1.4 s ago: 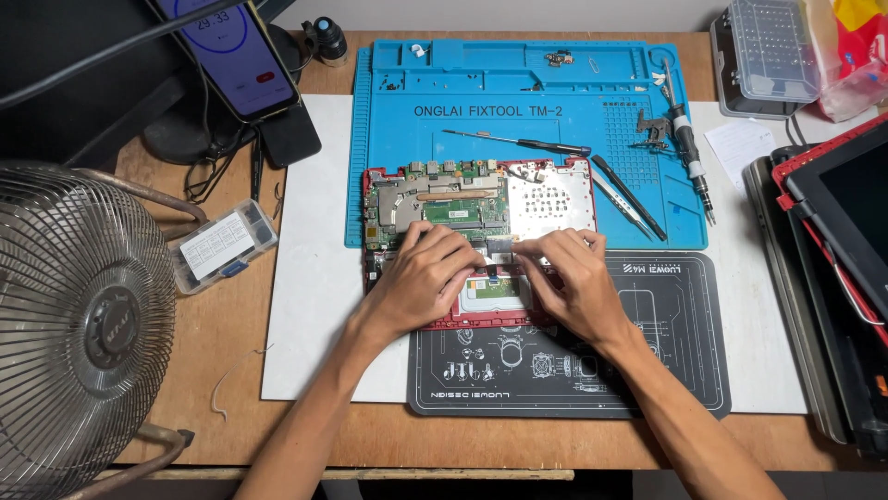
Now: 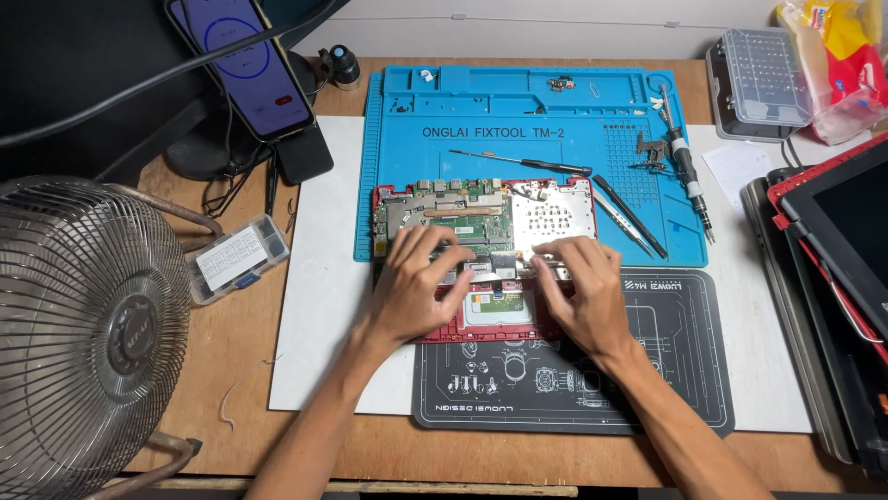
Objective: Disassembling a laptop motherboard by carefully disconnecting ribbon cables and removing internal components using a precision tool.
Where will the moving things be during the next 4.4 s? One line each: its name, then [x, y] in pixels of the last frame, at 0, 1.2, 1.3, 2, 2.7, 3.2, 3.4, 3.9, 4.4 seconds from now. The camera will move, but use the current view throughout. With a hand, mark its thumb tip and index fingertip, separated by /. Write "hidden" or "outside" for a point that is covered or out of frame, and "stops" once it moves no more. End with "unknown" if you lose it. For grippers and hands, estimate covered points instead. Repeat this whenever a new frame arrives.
red laptop chassis with motherboard: [486, 260] [483, 252] [480, 250] [473, 247] stops
silver metal tweezers: [624, 225] [624, 225] [624, 225] [627, 205] [631, 209] [661, 240] [616, 237] [513, 274] [511, 271]
left hand: [469, 270]/[473, 263] [405, 230]/[398, 204] [401, 227]/[393, 201] [429, 236]/[424, 222] [458, 255]/[461, 240] [458, 255]/[461, 240] [458, 255]/[462, 242] [463, 273]/[478, 261] [463, 275]/[481, 264]
right hand: [536, 262]/[533, 256] [568, 242]/[577, 226] [565, 244]/[575, 226] [620, 230]/[630, 216] [632, 212]/[639, 210] [635, 209]/[645, 206] [602, 226]/[599, 212] [530, 284]/[526, 276] [527, 285]/[522, 278]

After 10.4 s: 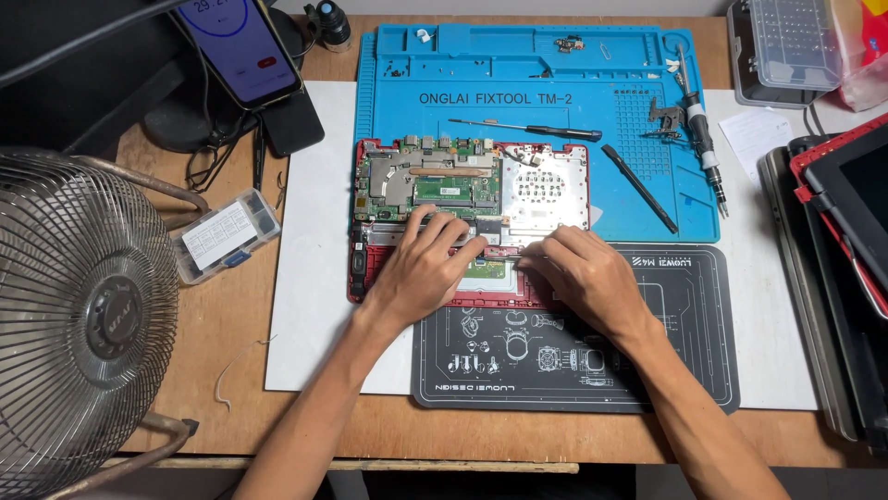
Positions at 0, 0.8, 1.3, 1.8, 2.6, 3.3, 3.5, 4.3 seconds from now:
silver metal tweezers: [519, 257] [516, 260] [518, 266] [517, 267] [520, 264] [518, 263] [518, 266] [584, 203]
left hand: [460, 254]/[479, 247] [465, 255]/[476, 252] [449, 252]/[469, 274] [445, 266]/[464, 279] [443, 259]/[463, 277] [444, 252]/[467, 274] [449, 257]/[464, 277] [437, 253]/[455, 272]
right hand: [528, 259]/[529, 257] [531, 260]/[529, 259] [530, 259]/[528, 259] [532, 259]/[529, 261] [531, 260]/[529, 261] [529, 261]/[528, 259] [529, 264]/[529, 261] [581, 220]/[572, 190]

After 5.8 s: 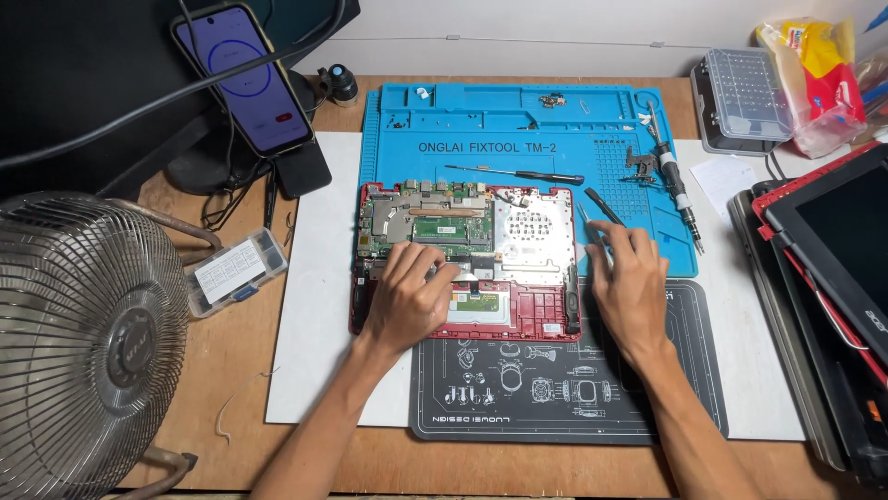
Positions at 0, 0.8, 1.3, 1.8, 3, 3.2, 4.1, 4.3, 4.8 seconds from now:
red laptop chassis with motherboard: [466, 261] [466, 261] [466, 261] [466, 261] [473, 260] [489, 256] [495, 256] stops
silver metal tweezers: [602, 239] [616, 226] [616, 226] [616, 226] [609, 239] [621, 237] [550, 244] [534, 241] [531, 240]
left hand: [437, 271]/[451, 278] [346, 222]/[376, 220] unknown
right hand: [593, 250]/[592, 227] [581, 246]/[580, 232] [566, 250]/[568, 238] [588, 243]/[598, 223] [605, 234]/[595, 234] [619, 232]/[614, 227] [565, 256]/[557, 228] [563, 255]/[552, 227] [565, 258]/[550, 230]

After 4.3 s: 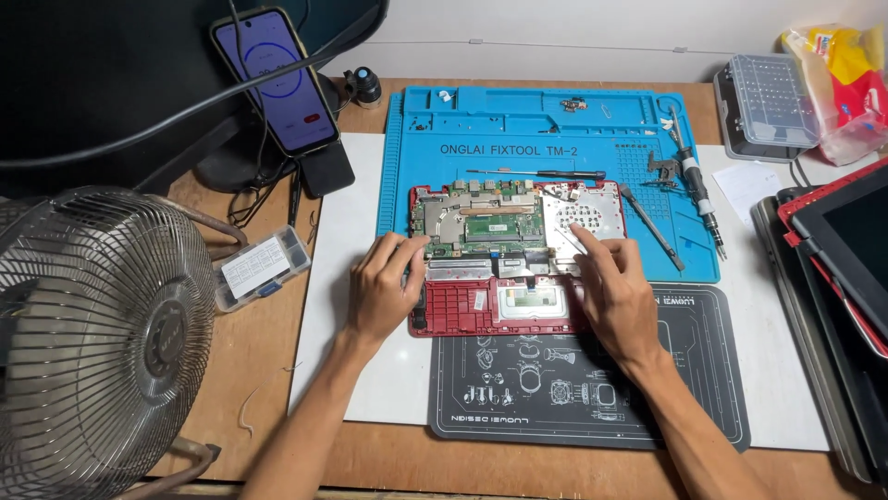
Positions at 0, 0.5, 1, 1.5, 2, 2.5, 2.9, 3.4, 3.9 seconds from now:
silver metal tweezers: [574, 244] [573, 243] [583, 247] [582, 248] [581, 247] [580, 250] [505, 279] [430, 261] [429, 259]
right hand: [585, 261]/[575, 232] [587, 263]/[574, 235] [583, 263]/[570, 238] [580, 265]/[569, 240] [580, 264]/[569, 240] [578, 265]/[567, 241] [525, 284]/[513, 275] [490, 277]/[470, 265] [482, 273]/[463, 262]

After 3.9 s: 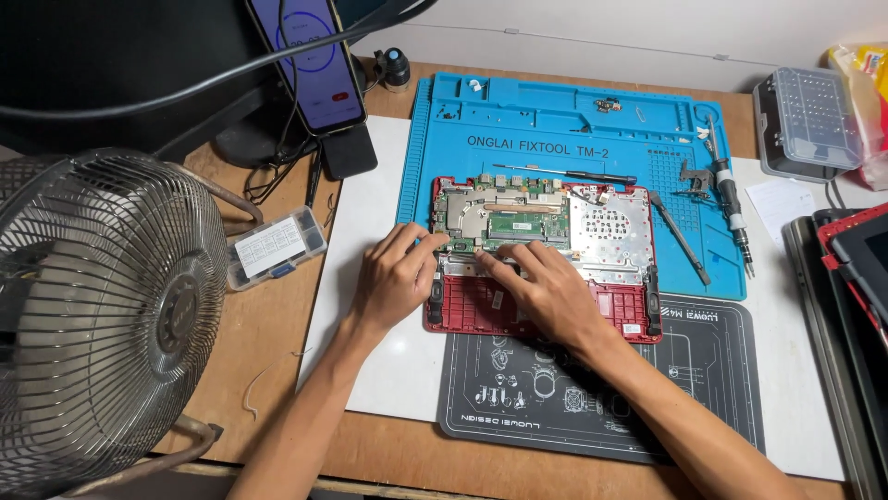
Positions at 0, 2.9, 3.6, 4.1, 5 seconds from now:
silver metal tweezers: [473, 254] hidden [506, 248] [482, 257] [478, 257]
left hand: [425, 243]/[446, 246] [457, 260]/[454, 255] [451, 256]/[455, 257] [419, 250]/[446, 249] [422, 251]/[448, 256]

